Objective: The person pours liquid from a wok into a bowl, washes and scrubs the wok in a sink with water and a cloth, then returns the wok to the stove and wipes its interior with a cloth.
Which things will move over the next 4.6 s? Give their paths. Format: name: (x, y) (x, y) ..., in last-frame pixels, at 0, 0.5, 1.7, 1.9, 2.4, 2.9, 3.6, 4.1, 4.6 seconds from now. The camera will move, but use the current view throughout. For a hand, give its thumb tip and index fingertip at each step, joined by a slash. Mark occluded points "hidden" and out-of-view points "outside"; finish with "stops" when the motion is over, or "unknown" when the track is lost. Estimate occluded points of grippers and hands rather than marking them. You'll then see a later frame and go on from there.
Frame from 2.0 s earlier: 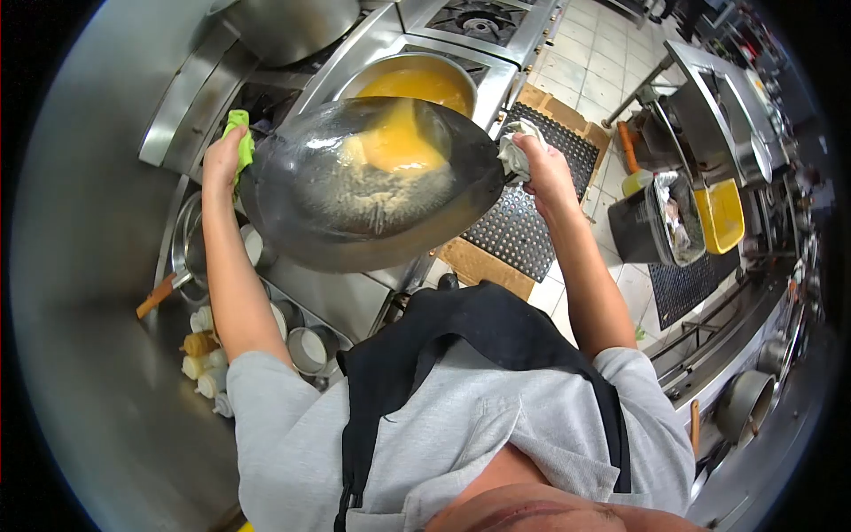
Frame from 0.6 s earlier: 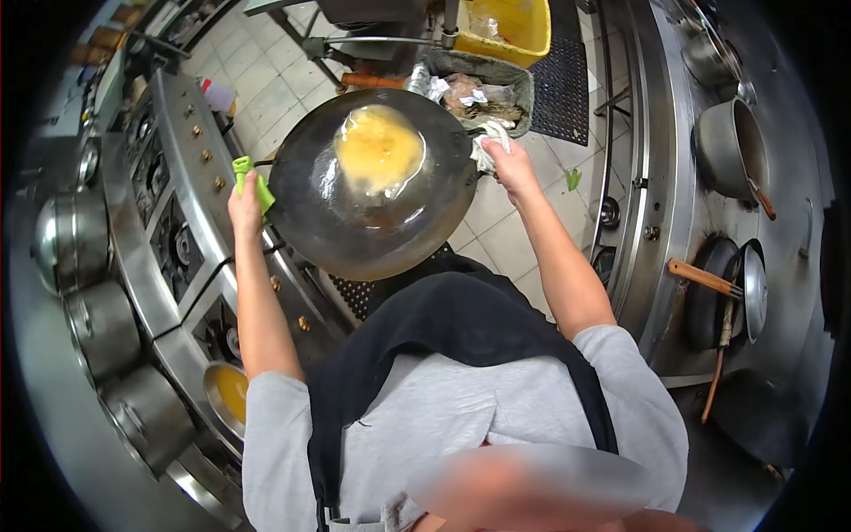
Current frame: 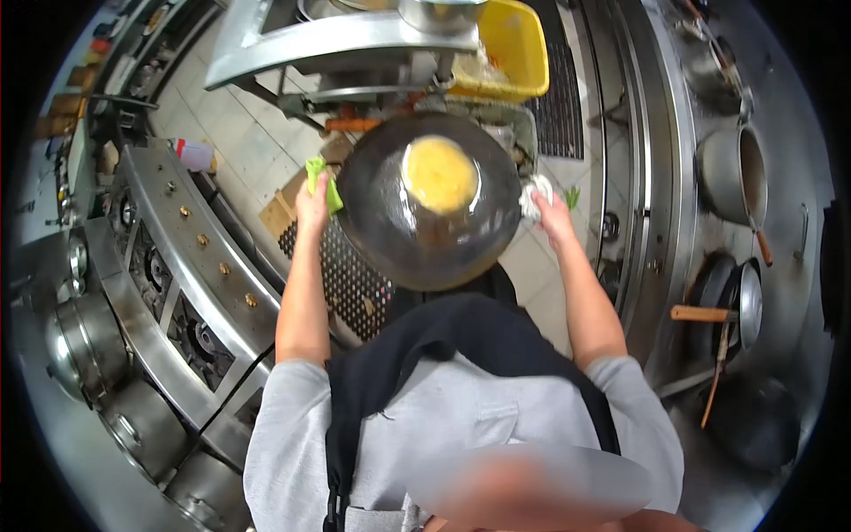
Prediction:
large black wok: (428, 199) (438, 190) (226, 154) (216, 119) outside outside outside outside outside
green cloth: (322, 184) (342, 156) (146, 158) (139, 142) (167, 39) (174, 17) (176, 10) (175, 8) (182, 9)
white cloth: (535, 197) (528, 183) (357, 93) (330, 39) outside (322, 5) (182, 97) (327, 35) (300, 152)
left hand: (323, 173)/(326, 179) (347, 141)/(335, 158) (142, 145)/(153, 146) (133, 128)/(145, 128) (166, 26)/(171, 32) (173, 5)/(178, 14) outside/(180, 7) outside/(179, 7) outside/(183, 9)
right hand: (534, 191)/(531, 190) (526, 174)/(526, 186) (352, 83)/(356, 94) (321, 33)/(332, 45) outside outside (188, 102)/(184, 90) (324, 40)/(330, 27) (282, 150)/(297, 150)

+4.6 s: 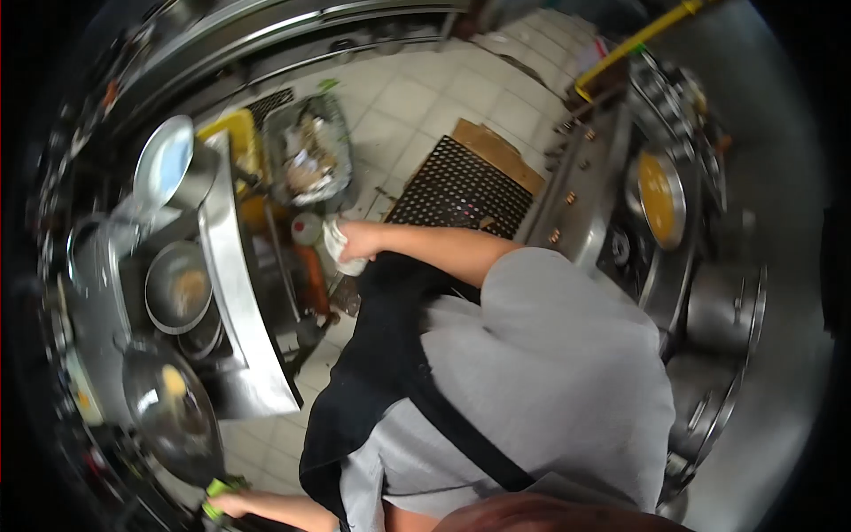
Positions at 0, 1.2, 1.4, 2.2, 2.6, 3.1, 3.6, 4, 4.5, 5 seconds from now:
large black wok: (173, 410) (174, 414) (172, 414) (149, 410) (147, 393) (143, 404) (138, 414) (144, 413) (156, 414) (149, 404)
green cloth: (223, 495) (201, 506) (188, 507) (161, 488) (157, 470) (159, 475) (152, 461) (159, 473) (172, 489) (150, 473)
blue sponge cloth: (169, 162) (169, 162) (169, 162) (118, 351) (116, 392) (133, 408) (150, 409) (168, 447) (190, 431) (197, 404)
left hand: (203, 497)/(225, 496) (189, 504)/(209, 507) (174, 503)/(192, 505) (150, 485)/(162, 485) (149, 465)/(159, 465) (152, 471)/(160, 470) (147, 458)/(156, 461) (153, 469)/(161, 467) (164, 487)/(171, 485) (143, 470)/(151, 469)
right hand: (343, 264)/(341, 254) (343, 184)/(344, 181) (227, 187)/(227, 178) (124, 356)/(118, 347) (122, 399)/(119, 390) (145, 402)/(134, 402) (160, 408)/(152, 404) (176, 438)/(172, 440) (193, 427)/(191, 427) (196, 399)/(194, 401)

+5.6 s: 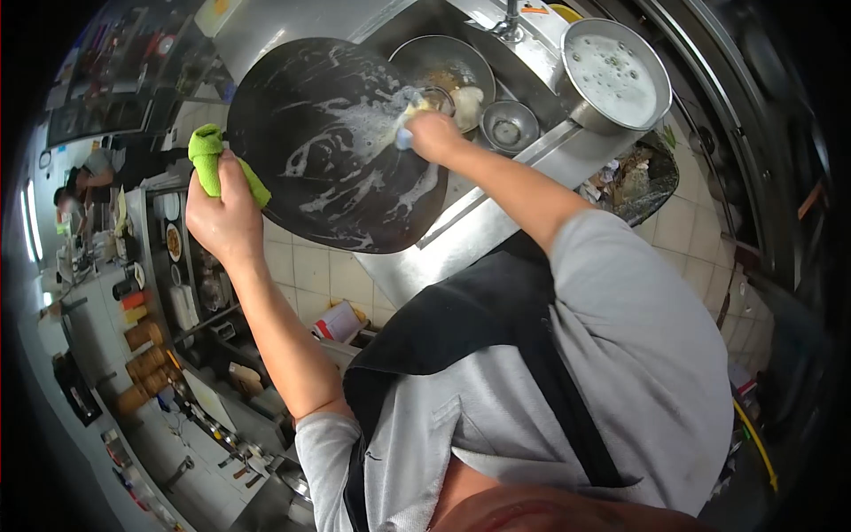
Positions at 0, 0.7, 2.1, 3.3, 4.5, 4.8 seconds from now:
large black wok: (338, 145) (340, 150) (310, 161) (324, 164) (349, 160) (374, 163)
green cloth: (223, 162) (227, 182) (216, 217) (212, 210) (227, 207) (259, 204)
blue sponge cloth: (404, 136) (378, 152) (355, 183) (615, 96) stops
left hand: (225, 152)/(226, 161) (226, 172)/(229, 179) (210, 210)/(220, 210) (208, 204)/(216, 202) (217, 194)/(230, 192) (248, 185)/(261, 186)
right hand: (416, 139)/(413, 138) (389, 158)/(385, 154) (368, 184)/(357, 173) (507, 37)/(495, 17) (462, 77)/(465, 84) (492, 62)/(496, 72)

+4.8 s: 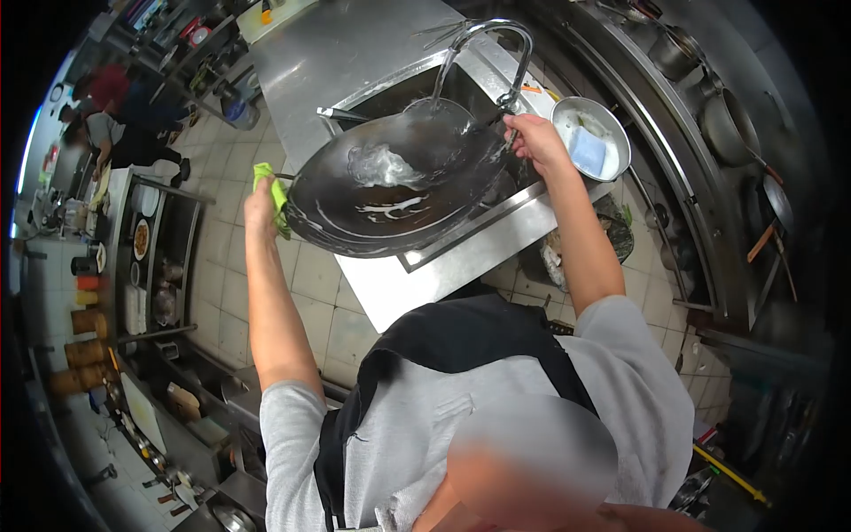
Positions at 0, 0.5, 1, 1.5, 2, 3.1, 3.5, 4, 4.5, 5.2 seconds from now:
large black wok: (396, 181) (415, 148) (359, 133) (361, 154) (392, 162) (353, 156) (356, 164) (365, 174) (397, 188) (373, 110)
green cloth: (273, 197) (269, 134) (290, 64) (261, 203) (277, 196) (249, 160) (292, 247) (255, 209) (354, 84) (304, 55)
left hand: (270, 175)/(279, 182) (270, 119)/(277, 124) (303, 57)/(285, 71) (258, 190)/(264, 194) (272, 180)/(280, 185) (251, 151)/(251, 157) (292, 239)/(286, 236) (259, 202)/(249, 200) (359, 83)/(348, 76) (312, 52)/(294, 55)
right hand: (506, 119)/(507, 128) (546, 114)/(545, 122) (450, 129)/(451, 125) (446, 123)/(450, 129) (484, 98)/(486, 105) (447, 136)/(445, 139) (438, 122)/(431, 132) (419, 108)/(428, 105) (416, 102)/(419, 106) (426, 97)/(422, 103)

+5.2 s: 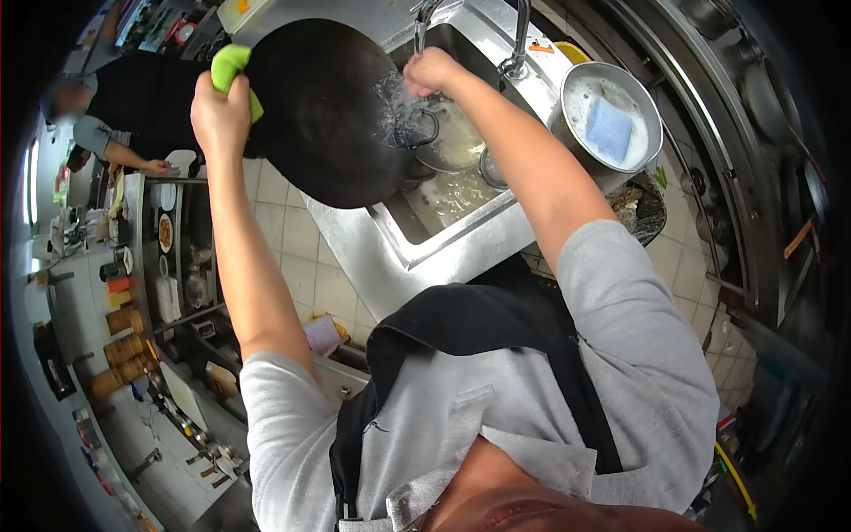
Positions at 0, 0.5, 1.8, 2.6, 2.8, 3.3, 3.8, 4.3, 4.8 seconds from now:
large black wok: (328, 113) (350, 113) (387, 197) (385, 297) (341, 394) (467, 481) outside (689, 515) (696, 509)
green cloth: (235, 77) (256, 63) (338, 420) (405, 467) (408, 496) (497, 518) outside (722, 486) (742, 462)
left hand: (241, 72)/(226, 78) (263, 54)/(245, 59) (367, 418)/(357, 431) (412, 461)/(403, 473) (408, 494)/(395, 502) (486, 522)/(480, 522) outside (719, 495)/(718, 494) (742, 471)/(741, 468)
right hand: (407, 73)/(404, 80) (426, 72)/(418, 68) (425, 98)/(414, 105) (433, 143)/(428, 155) (381, 200)/(393, 204) (384, 398)/(398, 390) outside outside outside

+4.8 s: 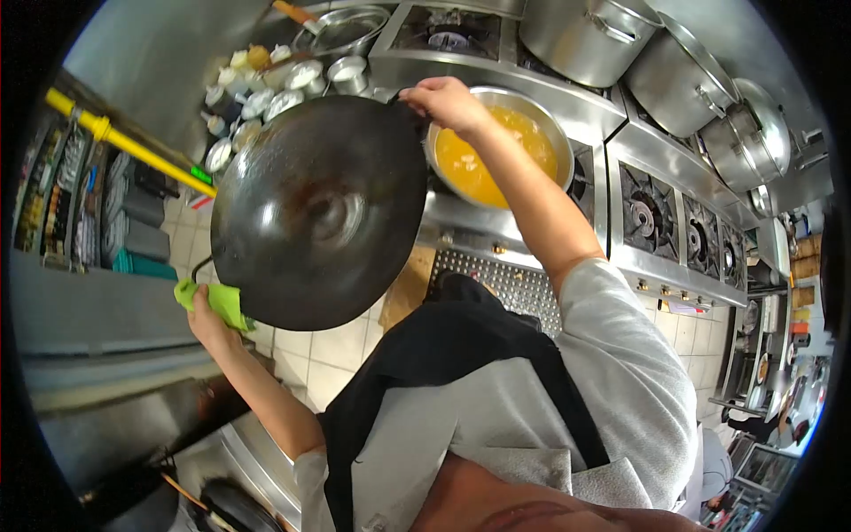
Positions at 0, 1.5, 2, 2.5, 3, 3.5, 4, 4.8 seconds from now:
large black wok: (319, 210) outside outside outside outside outside outside outside
green cloth: (215, 303) (334, 31) (354, 23) (368, 14) (369, 13) (312, 42) (331, 97) (336, 68)
white cloth: (339, 148) (339, 148) (339, 148) (339, 148) (339, 148) (338, 148) (396, 115) (421, 8)
left hand: (200, 284)/(202, 281) (350, 30)/(359, 34) (369, 18)/(375, 23) (381, 11)/(384, 15) (382, 12)/(382, 13) (329, 40)/(330, 46) (349, 109)/(349, 90) (387, 14)/(381, 25)
right hand: (401, 94)/(413, 108) (361, 34)/(364, 38) (483, 23)/(491, 37) (497, 23)/(500, 31) (502, 26)/(500, 32) (334, 102)/(340, 103) (360, 75)/(372, 67) (414, 11)/(419, 8)

